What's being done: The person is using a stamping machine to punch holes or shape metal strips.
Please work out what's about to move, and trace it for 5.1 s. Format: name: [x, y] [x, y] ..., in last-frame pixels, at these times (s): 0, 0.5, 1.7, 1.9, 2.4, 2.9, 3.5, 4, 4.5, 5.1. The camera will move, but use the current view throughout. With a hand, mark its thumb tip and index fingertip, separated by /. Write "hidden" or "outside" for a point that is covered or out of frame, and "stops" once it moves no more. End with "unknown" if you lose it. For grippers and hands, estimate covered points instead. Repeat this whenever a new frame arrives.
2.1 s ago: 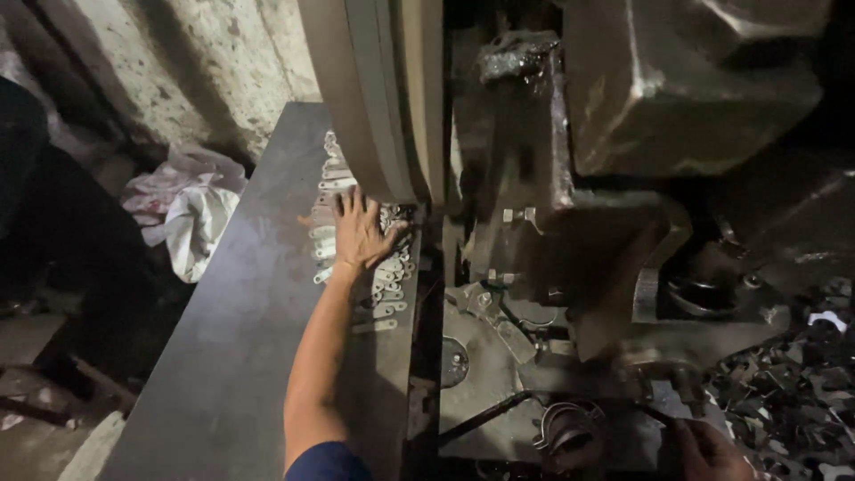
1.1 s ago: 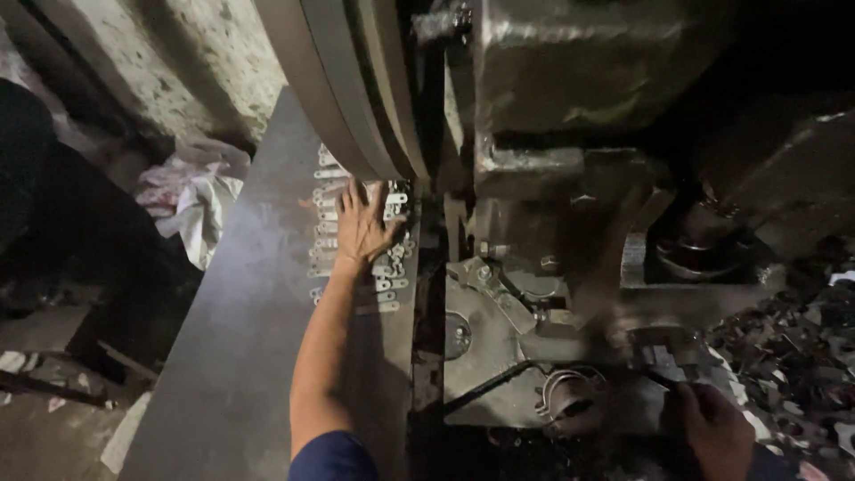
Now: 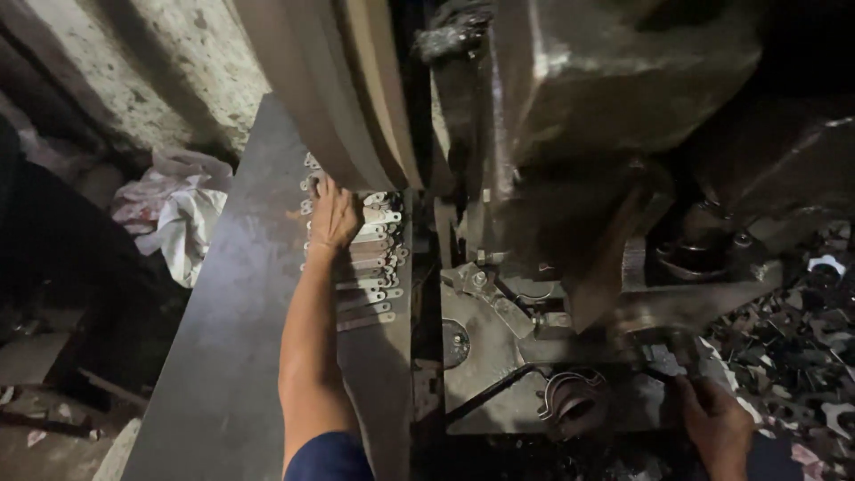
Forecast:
bunch of flat metal strips: [361, 254] [366, 254] [356, 247] [344, 261] [347, 267] [351, 283] [350, 277] [346, 301] [347, 298] [347, 307]
left hand: [357, 197]/[351, 180] [367, 200]/[362, 167] [382, 219]/[352, 185] [378, 249]/[345, 210] [379, 257]/[355, 216] [377, 266]/[355, 224] [380, 271]/[363, 232] [380, 291]/[361, 256] [389, 266]/[369, 238] [386, 286]/[374, 250]
right hand: [683, 381]/[693, 389] [682, 385]/[689, 381] [689, 381]/[695, 385] [659, 358]/[666, 363] [684, 381]/[689, 384] [670, 380]/[680, 384] [666, 374]/[675, 374] [663, 374]/[672, 379] stops

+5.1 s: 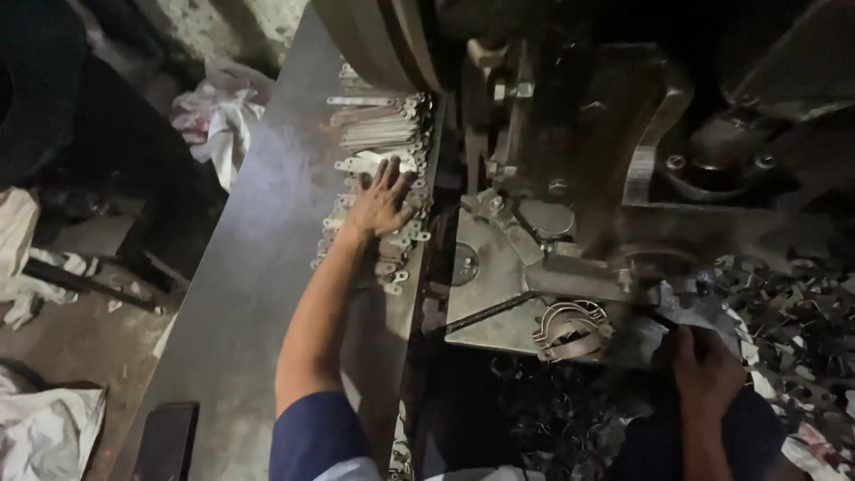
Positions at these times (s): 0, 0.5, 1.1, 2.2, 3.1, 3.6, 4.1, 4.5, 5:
bunch of flat metal strips: [377, 227] [374, 259] [378, 277] [382, 275] [380, 318] [415, 349] [407, 324] [398, 318] [402, 328]
left hand: [416, 212]/[408, 175] [415, 235]/[407, 200] [411, 229]/[393, 192] [411, 229]/[396, 204] [419, 279]/[406, 245] [391, 345]/[370, 299] [368, 318]/[357, 282] [373, 316]/[355, 278] [330, 314]/[334, 302]
right hand: [684, 332]/[692, 334] [682, 336]/[693, 341] [677, 335]/[687, 333] [678, 330]/[686, 331] [674, 331]/[683, 330] [662, 346]/[667, 346] [658, 349]/[663, 348] [653, 351]/[662, 349] [649, 349]/[657, 341]

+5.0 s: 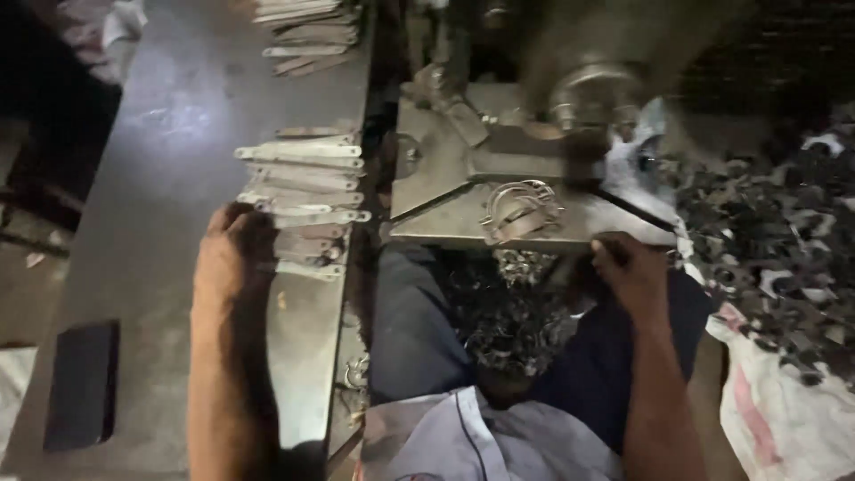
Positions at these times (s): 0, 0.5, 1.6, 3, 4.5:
metal strip: hidden [279, 231] [500, 281] [538, 154] [538, 154]
metal strip: hidden hidden hidden [327, 196] [556, 152]
left hand: [256, 226]/[260, 214] [282, 252]/[287, 228] [471, 254]/[472, 247] [310, 198]/[317, 185] [528, 146]/[522, 141]
right hand: [596, 249]/[604, 242] [535, 174]/[549, 151] [540, 295]/[524, 280] [665, 239]/[672, 244] [676, 156]/[662, 143]

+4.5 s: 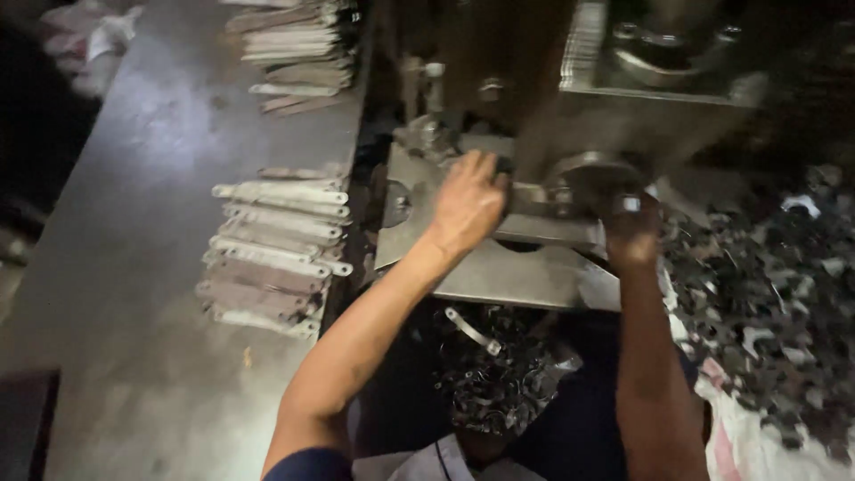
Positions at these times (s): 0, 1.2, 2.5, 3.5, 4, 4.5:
metal strip: [532, 192] [498, 266] stops
metal strip: [297, 174] [305, 178] [518, 188] [517, 190] hidden hidden
metal strip: hidden hidden [289, 188] [472, 224] [542, 196] [504, 253]
left hand: [502, 189]/[496, 184] [257, 162]/[263, 171] [390, 217]/[406, 190] [431, 195]/[433, 185] [503, 199]/[506, 184] [299, 218]/[310, 192]
right hand: [645, 204]/[633, 190] [602, 294]/[614, 277] [632, 243]/[640, 239] [530, 233]/[549, 216] [622, 217]/[643, 201] [627, 267]/[623, 263]

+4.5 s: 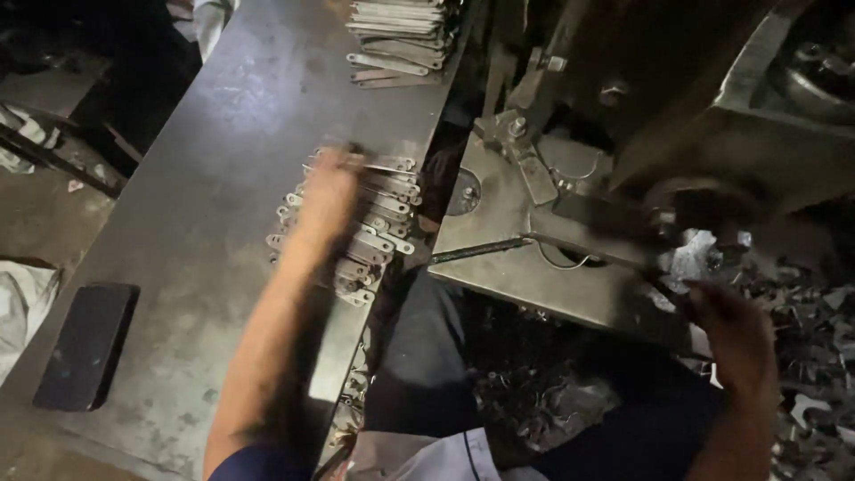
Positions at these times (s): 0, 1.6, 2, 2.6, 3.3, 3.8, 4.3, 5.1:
metal strip: [374, 166] [614, 195] [607, 199] [581, 185] [581, 185] [583, 195] [579, 300] hidden
metal strip: hidden [363, 152] [363, 152] [361, 160] [363, 141] [491, 185] [627, 204] [593, 188]
left hand: [358, 187]/[373, 163] [573, 181]/[580, 176] [580, 197]/[574, 188] [333, 171]/[337, 155] [316, 147]/[322, 143] [441, 180]/[462, 154] [585, 191]/[591, 182] [518, 210]/[536, 194]
right hand: [696, 293]/[691, 287] [693, 241]/[689, 234] [680, 233]/[709, 208] [670, 298]/[676, 295] [660, 300]/[669, 290] [587, 243]/[610, 217] [689, 254]/[680, 247] [714, 228]/[718, 223]

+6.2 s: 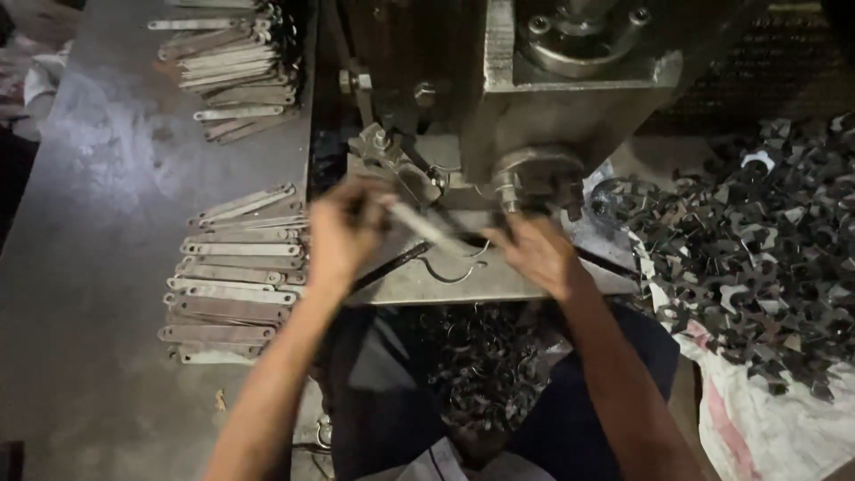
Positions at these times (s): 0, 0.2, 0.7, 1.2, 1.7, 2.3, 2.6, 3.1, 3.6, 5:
metal strip: [474, 183] [476, 204] [481, 256] stops
metal strip: [427, 227] [490, 195] [505, 174] [470, 176] [470, 176] [487, 239] [490, 263] stops
metal strip: [246, 203] [246, 203] [246, 203] [258, 193] [248, 180] [495, 198] [513, 186] [479, 176] [479, 176] hidden
metal strip: hidden hidden hidden [262, 198] [262, 198] [262, 198] [262, 198] [262, 198] [285, 197] [503, 168]
left hand: [376, 203]/[386, 186] [454, 182]/[459, 176] [461, 198]/[464, 177] [221, 203]/[218, 190] [202, 191]/[209, 185] [447, 180]/[453, 175] [470, 189]/[466, 180] [322, 200]/[329, 170] [259, 209]/[251, 197] [459, 204]/[457, 196]
right hand: [497, 230]/[511, 218] [555, 223]/[546, 220] [598, 185]/[606, 170] [594, 275]/[604, 266] [579, 265]/[584, 255] [545, 219]/[534, 237] [614, 189]/[601, 182] [608, 220]/[611, 217] [573, 274]/[576, 262] [613, 197]/[630, 187]

